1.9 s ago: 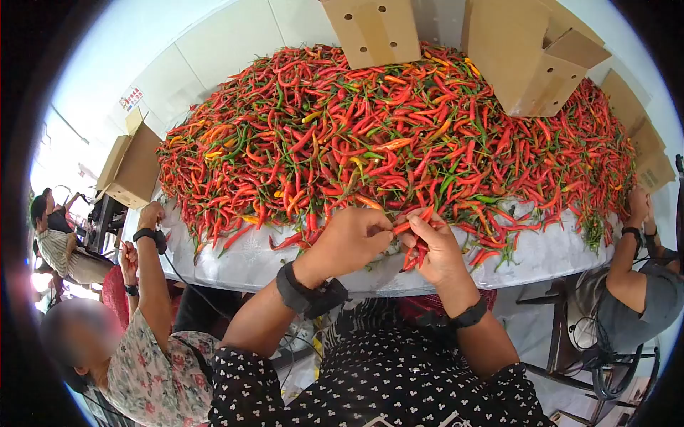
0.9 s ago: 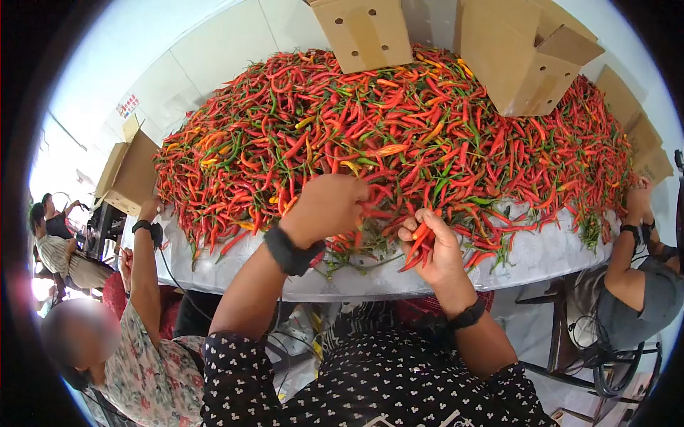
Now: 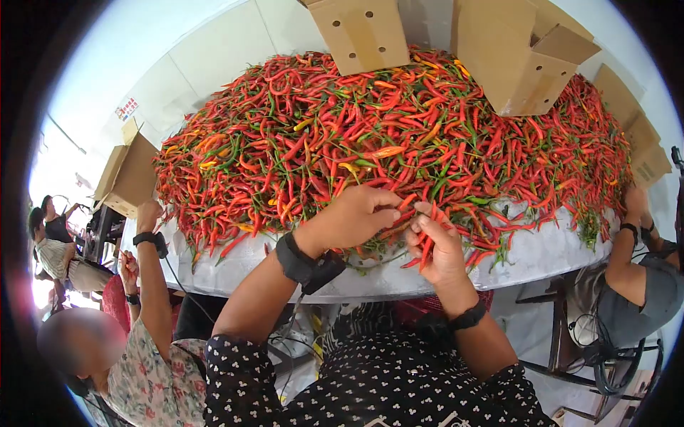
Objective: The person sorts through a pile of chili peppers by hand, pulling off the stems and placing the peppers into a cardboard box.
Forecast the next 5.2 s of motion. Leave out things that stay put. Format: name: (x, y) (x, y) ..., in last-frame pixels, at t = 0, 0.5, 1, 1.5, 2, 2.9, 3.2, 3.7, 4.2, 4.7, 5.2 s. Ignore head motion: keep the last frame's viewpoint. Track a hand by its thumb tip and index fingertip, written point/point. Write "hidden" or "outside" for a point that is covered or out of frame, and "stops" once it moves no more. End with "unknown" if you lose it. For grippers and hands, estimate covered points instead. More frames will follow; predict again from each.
left hand: (395, 217)/(395, 214) (390, 234)/(394, 226) (385, 224)/(376, 224) (343, 196)/(342, 189) (375, 186)/(376, 183) (338, 211)/(342, 207) (333, 212)/(332, 207) (382, 214)/(385, 203) (406, 209)/(405, 216) (380, 195)/(374, 198) (329, 214)/(322, 219)
right hand: (426, 215)/(421, 210) (409, 222)/(406, 215) (406, 223)/(407, 219) (432, 211)/(425, 219) (428, 215)/(425, 215) (428, 214)/(427, 216) (440, 209)/(432, 219) (437, 212)/(428, 219) (420, 216)/(412, 215) (405, 229)/(404, 230) unknown

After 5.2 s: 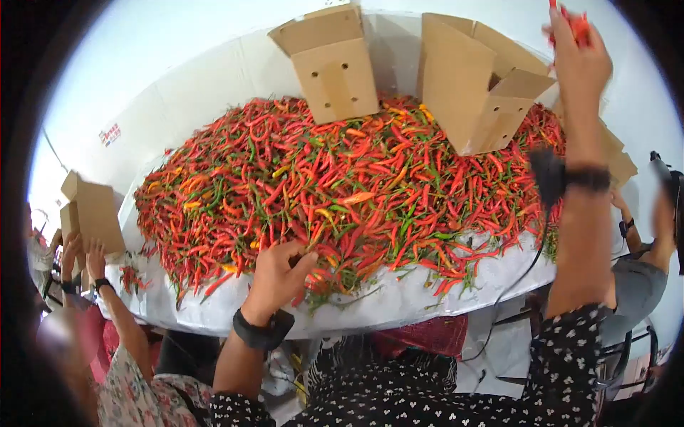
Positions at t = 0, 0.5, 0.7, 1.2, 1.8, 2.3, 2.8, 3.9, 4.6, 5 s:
bunch of red chili peppers: hidden hidden hidden hidden hidden hidden hidden (390, 237) (412, 255) (414, 261)
left hand: (310, 256)/(304, 260) (314, 238)/(315, 234) (332, 246)/(329, 244) (341, 254)/(333, 248) (348, 265)/(351, 259) (339, 253)/(338, 246) (359, 242)/(358, 236) (373, 251)/(369, 249) (331, 266)/(336, 254) (374, 266)/(367, 257)
right hand: (555, 14)/(556, 12) (373, 238)/(371, 235) (361, 250)/(357, 247) (379, 254)/(381, 255) (364, 253)/(361, 253) (415, 235)/(408, 246) (413, 239)/(406, 249) (386, 241)/(386, 238) (420, 239)/(414, 245) (422, 240)/(416, 250)

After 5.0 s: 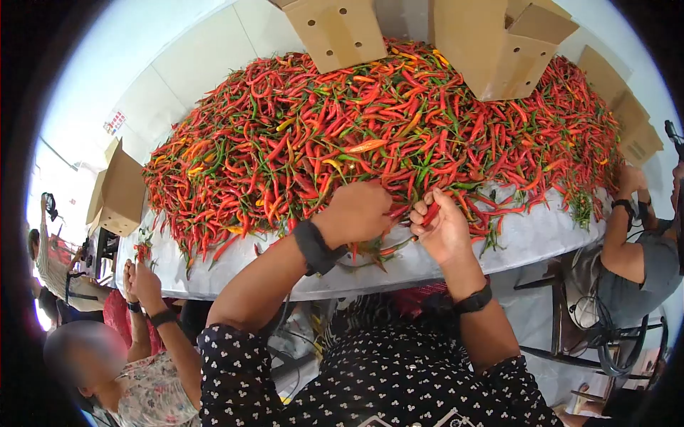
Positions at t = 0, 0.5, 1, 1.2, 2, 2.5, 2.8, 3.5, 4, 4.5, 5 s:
left hand: (386, 219)/(379, 210) (402, 198)/(401, 203) (387, 210)/(388, 197) (377, 204)/(374, 195) (400, 199)/(399, 201) (373, 192)/(373, 188) (364, 213)/(368, 205) (388, 209)/(386, 209) (404, 193)/(392, 191) (401, 181)/(408, 174) (398, 220)/(401, 207)
right hand: (439, 190)/(432, 201) (422, 190)/(407, 195) (437, 191)/(426, 198) (433, 193)/(425, 199) (405, 212)/(405, 207) (424, 203)/(418, 198) (428, 200)/(425, 198) (414, 207)/(417, 205) (443, 196)/(439, 200) (434, 201)/(432, 199) (419, 204)/(420, 202)

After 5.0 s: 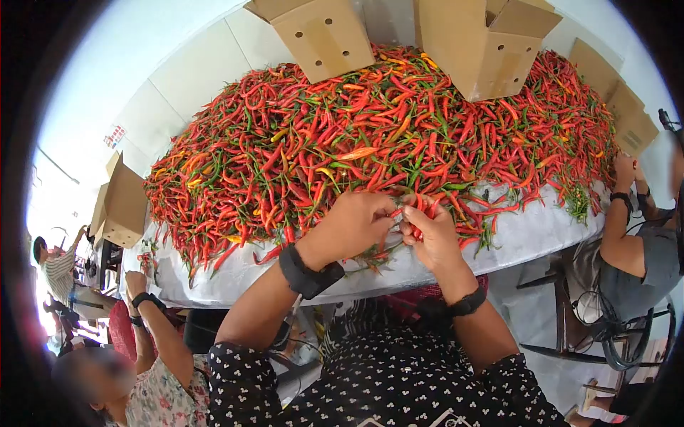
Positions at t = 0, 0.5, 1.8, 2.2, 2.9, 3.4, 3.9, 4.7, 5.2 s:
left hand: (388, 223)/(390, 211) (364, 199)/(369, 190) (393, 214)/(388, 217) (395, 211)/(391, 205) (341, 198)/(340, 198) (384, 216)/(383, 209) (381, 228)/(373, 221) (361, 191)/(357, 189) (372, 196)/(360, 190)
right hand: (408, 207)/(410, 205) (418, 206)/(420, 205) (413, 206)/(409, 199) (406, 215)/(400, 210) (422, 205)/(410, 204) (432, 200)/(426, 202) (413, 208)/(407, 206) (391, 222)/(388, 217) (401, 216)/(397, 212)

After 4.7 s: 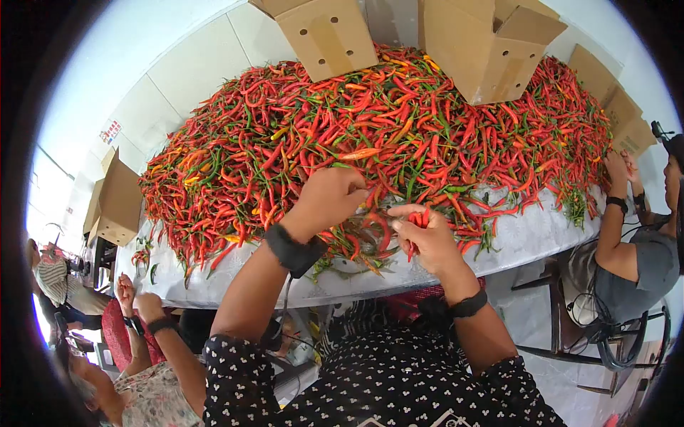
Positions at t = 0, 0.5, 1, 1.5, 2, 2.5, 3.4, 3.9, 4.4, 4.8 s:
bunch of red chili peppers: (416, 227) (419, 223) (425, 227) (417, 230) (427, 224) (426, 228) (428, 230) (424, 231) (417, 244) (414, 239)
left hand: (364, 191)/(360, 189) (375, 197)/(362, 191) (391, 234)/(387, 222) (376, 226)/(367, 223) (394, 222)/(393, 213) (390, 227)/(392, 232) (365, 187)/(363, 181) (398, 215)/(394, 208) (403, 216)/(401, 218) (383, 216)/(388, 211)
right hand: (394, 223)/(390, 219) (404, 218)/(399, 214) (421, 208)/(415, 206) (413, 214)/(408, 212) (434, 202)/(428, 203) (430, 207)/(423, 204) (433, 205)/(433, 211) (424, 210)/(420, 208) (412, 219)/(406, 218) (405, 216)/(397, 214)

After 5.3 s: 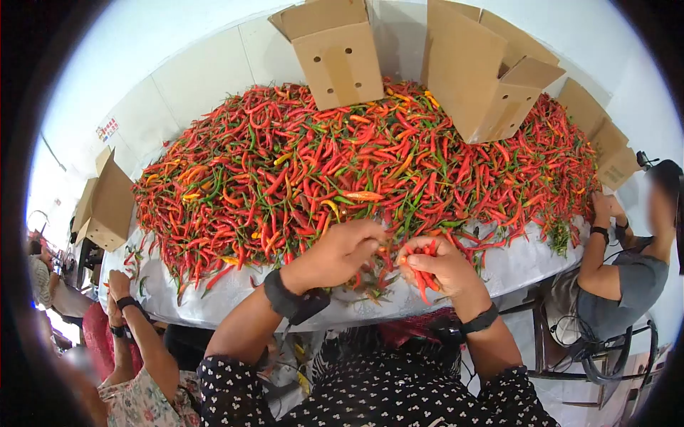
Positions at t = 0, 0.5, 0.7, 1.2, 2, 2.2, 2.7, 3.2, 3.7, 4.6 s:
bunch of red chili peppers: (423, 272) (551, 15) hidden hidden hidden hidden hidden hidden hidden hidden
left hand: (372, 246)/(380, 242) (340, 255)/(344, 249) (329, 255)/(336, 248) (347, 241)/(341, 232) (371, 246)/(368, 249) (362, 231)/(358, 227) (366, 219)/(364, 220) (340, 244)/(339, 237) (346, 239)/(351, 229) (381, 240)/(380, 234)
right hand: (411, 259)/(403, 262) outside (522, 15)/(536, 2) (397, 270)/(394, 272) (394, 231)/(384, 231) (400, 231)/(387, 235) (398, 261)/(397, 247) (369, 266)/(364, 248) (434, 251)/(434, 244) (419, 246)/(414, 243)

